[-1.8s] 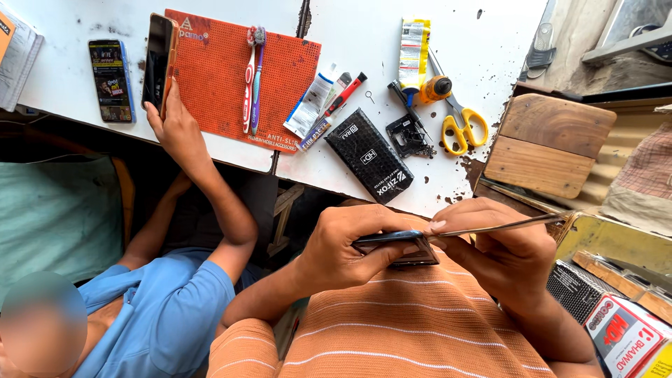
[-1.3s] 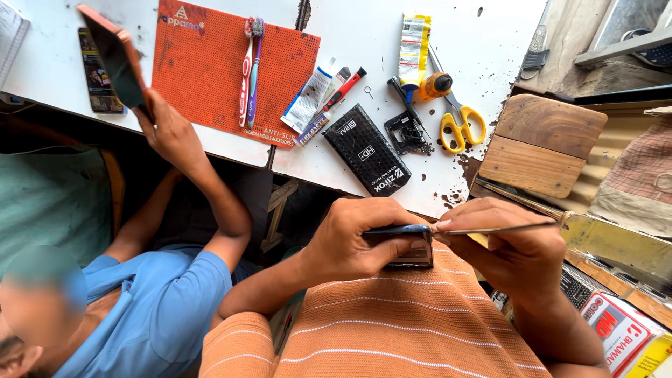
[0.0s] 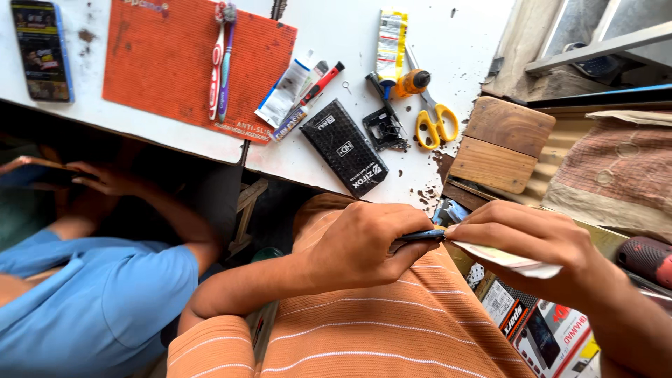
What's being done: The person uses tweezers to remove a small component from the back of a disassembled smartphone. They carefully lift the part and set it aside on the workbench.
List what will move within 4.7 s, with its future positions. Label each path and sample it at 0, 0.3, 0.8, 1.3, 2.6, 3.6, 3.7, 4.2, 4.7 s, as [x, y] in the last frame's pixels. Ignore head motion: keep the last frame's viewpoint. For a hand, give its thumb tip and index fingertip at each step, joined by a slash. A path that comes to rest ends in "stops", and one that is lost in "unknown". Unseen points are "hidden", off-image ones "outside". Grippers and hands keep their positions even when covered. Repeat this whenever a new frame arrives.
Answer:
opened smartphone: [420, 238] [435, 236] [438, 233] [439, 228] [397, 238] [373, 242] [374, 243] [376, 241] [362, 231]
flat metal pry tool: [504, 259] [479, 268] [483, 273] [472, 271] [446, 191] [373, 173] [373, 176] [381, 171] [424, 160]
left hand: [432, 250]/[429, 237] [442, 248]/[437, 234] [442, 245]/[434, 236] [446, 242]/[434, 234] [427, 220]/[424, 207] [371, 229]/[382, 211] [370, 230]/[379, 208] [376, 232]/[382, 207] [346, 204]/[345, 194]
right hand: [473, 260]/[456, 232] [495, 255]/[464, 232] [484, 254]/[460, 231] [491, 254]/[460, 226] [436, 216]/[436, 202] [398, 222]/[390, 205] [402, 228]/[390, 208] [398, 222]/[388, 205] [412, 196]/[410, 182]

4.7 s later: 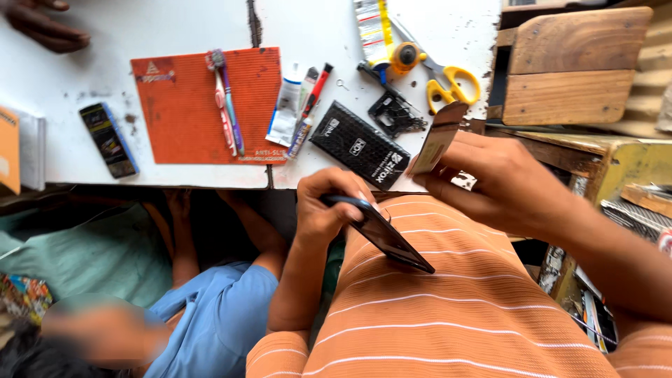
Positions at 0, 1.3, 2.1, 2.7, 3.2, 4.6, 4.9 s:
opened smartphone: [382, 233] [334, 231] [338, 230] [361, 206] [362, 189] [383, 177] [377, 183]
flat metal pry tool: [437, 141] [376, 154] stops
left hand: [357, 211]/[359, 198] [277, 174]/[325, 163] [283, 171]/[328, 159] [305, 156]/[330, 160] [335, 166]/[325, 151] [310, 169]/[324, 133] [356, 171]/[339, 145]
right hand: [429, 184]/[423, 170] [399, 205]/[391, 195] [401, 206]/[394, 196] [393, 259]/[375, 208] [403, 218]/[385, 186] [435, 186]/[418, 157] [410, 209]/[396, 173]

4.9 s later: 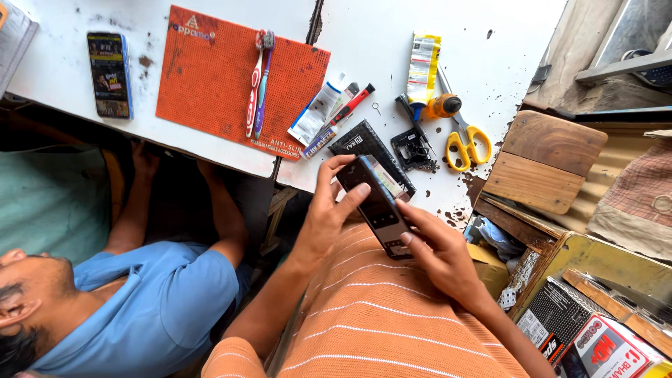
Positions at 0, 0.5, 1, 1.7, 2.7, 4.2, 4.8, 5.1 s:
opened smartphone: [379, 206] [333, 217] [333, 220] [343, 215] [333, 210] [288, 233] [332, 325] [343, 351]
left hand: [365, 189]/[354, 160] [310, 188]/[308, 172] [308, 191]/[305, 180] [323, 187]/[318, 176] [313, 193]/[297, 182] [226, 210]/[273, 182] [283, 322]/[285, 290] [303, 362]/[291, 343]
right hand: [402, 238]/[399, 202] [387, 241]/[376, 213] [403, 220]/[398, 196] [442, 202]/[442, 184] [427, 192]/[425, 175] [412, 188]/[410, 172] [368, 196]/[353, 192] [317, 259]/[308, 256]

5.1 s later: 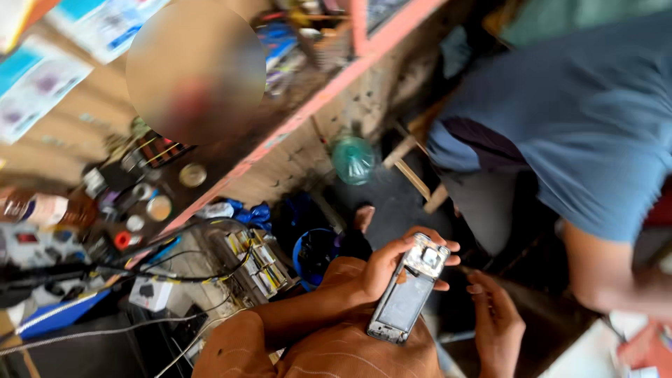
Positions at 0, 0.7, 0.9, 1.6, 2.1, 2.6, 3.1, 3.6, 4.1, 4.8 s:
opened smartphone: [408, 289] [343, 166] [337, 164] [334, 143] [412, 205] [511, 359] outside outside outside [470, 373]
black tweezers: hidden hidden hidden [265, 115] [504, 327] outside outside outside outside outside
left hand: [410, 239]/[437, 241] [333, 123]/[353, 118] [329, 110]/[351, 106] [304, 109]/[321, 93] [455, 161]/[481, 180] [564, 340]/[573, 348] outside outside outside outside
right hand: [477, 286]/[477, 274] [359, 118]/[357, 108] [250, 121]/[240, 107] [269, 124]/[264, 105] [496, 309]/[510, 303] outside outside outside outside outside

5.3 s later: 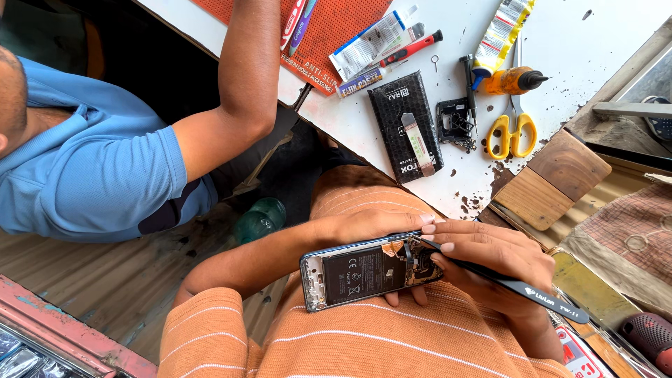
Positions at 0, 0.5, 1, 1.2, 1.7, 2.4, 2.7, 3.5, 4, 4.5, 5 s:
opened smartphone: [372, 271] [373, 272] [374, 270] [374, 270] [375, 267] [376, 267] [376, 267] [376, 263] [377, 261] [382, 254] [382, 255]
black tweezers: [504, 280] [494, 282] [493, 279] [493, 280] [489, 282] [485, 277] [484, 276] [481, 272] [480, 272] [473, 245] [454, 233]
left hand: [428, 216]/[433, 270] [428, 216]/[432, 278] [429, 215]/[438, 280] [430, 217]/[439, 280] [430, 215]/[442, 274] [429, 217]/[444, 286] [429, 217]/[443, 284] [430, 215]/[439, 279] [429, 214]/[443, 277] [435, 205]/[444, 250] [429, 217]/[438, 241]
right hand: [432, 254]/[447, 240] [429, 255]/[448, 244] [434, 263]/[453, 253] [436, 265]/[454, 254] [448, 262]/[450, 254] [449, 262]/[450, 249] [448, 262]/[450, 250] [444, 254]/[447, 246] [440, 255]/[445, 247] [435, 246]/[442, 230] [421, 241]/[426, 228]

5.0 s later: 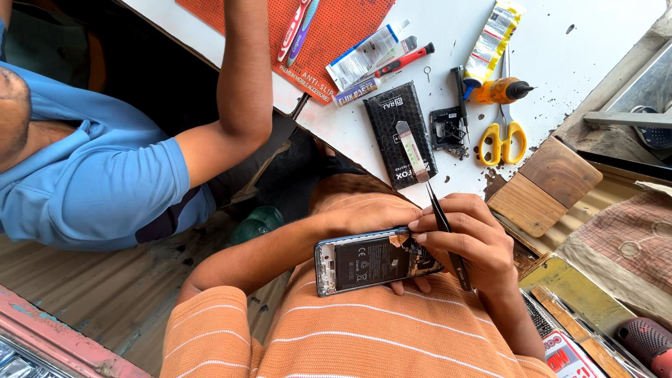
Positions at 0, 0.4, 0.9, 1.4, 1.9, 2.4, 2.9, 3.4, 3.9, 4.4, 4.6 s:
opened smartphone: [378, 260] [378, 258] [299, 234] [308, 246] [310, 245] [376, 207] [389, 227] [402, 222] [397, 234] [385, 258] [383, 265]
black tweezers: [448, 237] [469, 228] [391, 138] [373, 128] [405, 121] [496, 223] [481, 249] [481, 263] [493, 258] [497, 255] [500, 260]
small thin dark phone component: hidden hidden [368, 136] [351, 134] stops
left hand: [424, 222]/[433, 246] [428, 209]/[441, 254] [314, 170]/[358, 195] [311, 182]/[359, 199] [313, 181]/[360, 196] [344, 154]/[390, 132] [362, 172]/[419, 155] [386, 174]/[427, 144] [401, 183]/[451, 176] [402, 182]/[444, 229] [397, 180]/[449, 239]
right hand: [416, 246]/[421, 232] [430, 233]/[442, 228] [380, 141]/[373, 132] [361, 132]/[349, 129] [383, 119]/[376, 116] [475, 221]/[474, 188] [460, 262]/[459, 224] [436, 246]/[442, 230] [442, 228]/[460, 226] [439, 241]/[454, 227] [447, 249]/[458, 235]

